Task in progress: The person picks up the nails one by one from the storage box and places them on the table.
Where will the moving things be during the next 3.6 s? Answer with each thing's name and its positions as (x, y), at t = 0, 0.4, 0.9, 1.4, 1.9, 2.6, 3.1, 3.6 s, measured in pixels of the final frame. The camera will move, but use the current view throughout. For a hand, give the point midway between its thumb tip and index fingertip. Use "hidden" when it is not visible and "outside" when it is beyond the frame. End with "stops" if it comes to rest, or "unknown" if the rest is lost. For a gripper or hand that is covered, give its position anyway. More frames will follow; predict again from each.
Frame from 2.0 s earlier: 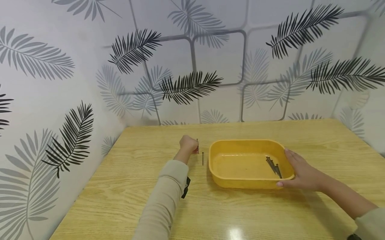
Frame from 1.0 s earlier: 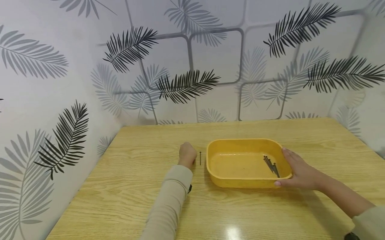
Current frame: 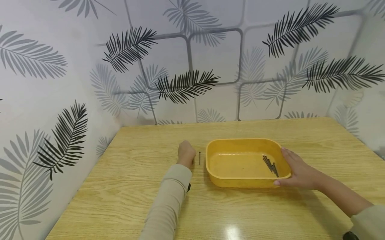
left hand: (192, 149) (197, 142) (203, 137) (209, 134) (218, 134) (229, 142) (236, 147) (244, 151)

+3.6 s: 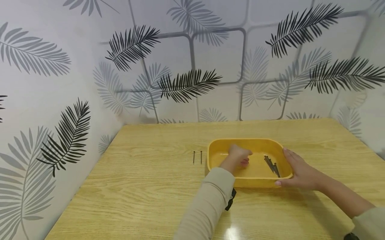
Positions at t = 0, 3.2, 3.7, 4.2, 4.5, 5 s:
dark metal nail: hidden hidden hidden (256, 158) (252, 155) (242, 149)

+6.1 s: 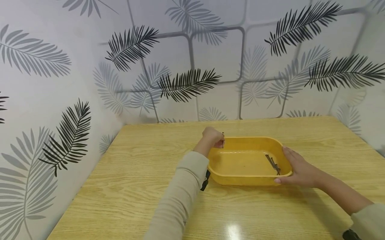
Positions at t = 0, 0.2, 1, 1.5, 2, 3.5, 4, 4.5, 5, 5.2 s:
dark metal nail: (223, 139) (218, 139) (200, 142) (192, 146) (187, 152) hidden hidden (184, 158) stops
left hand: (222, 137) (218, 136) (200, 138) (191, 142) (186, 147) (187, 150) (186, 149) (187, 143) (194, 140) (197, 138)

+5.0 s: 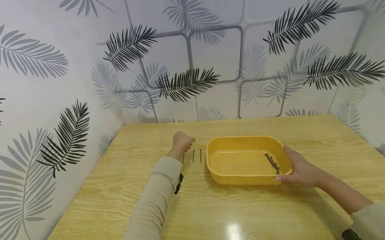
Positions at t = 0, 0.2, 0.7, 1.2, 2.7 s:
left hand: (193, 140) (196, 138) (205, 134) (216, 133) (247, 148)

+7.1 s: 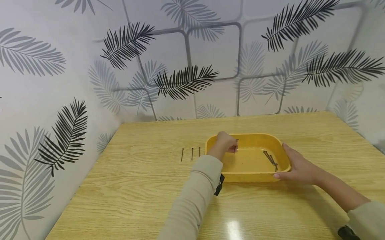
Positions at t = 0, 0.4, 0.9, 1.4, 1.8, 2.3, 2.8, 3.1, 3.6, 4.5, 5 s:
dark metal nail: (236, 145) (230, 143) (221, 139) (210, 137) (200, 138) (191, 142) (187, 145) (182, 148) (177, 152) hidden hidden
left hand: (233, 141) (227, 138) (219, 135) (207, 133) (198, 133) (188, 136) (183, 139) (180, 142) (176, 147) stops

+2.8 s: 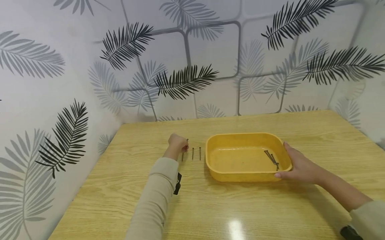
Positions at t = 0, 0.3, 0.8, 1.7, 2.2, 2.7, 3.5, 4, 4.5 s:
dark metal nail: (187, 145) (183, 148) (178, 152) hidden hidden hidden (174, 156) stops
left hand: (184, 139) (181, 142) (177, 147) (176, 148) (176, 148) (175, 148) (179, 139) (189, 135) (200, 132)

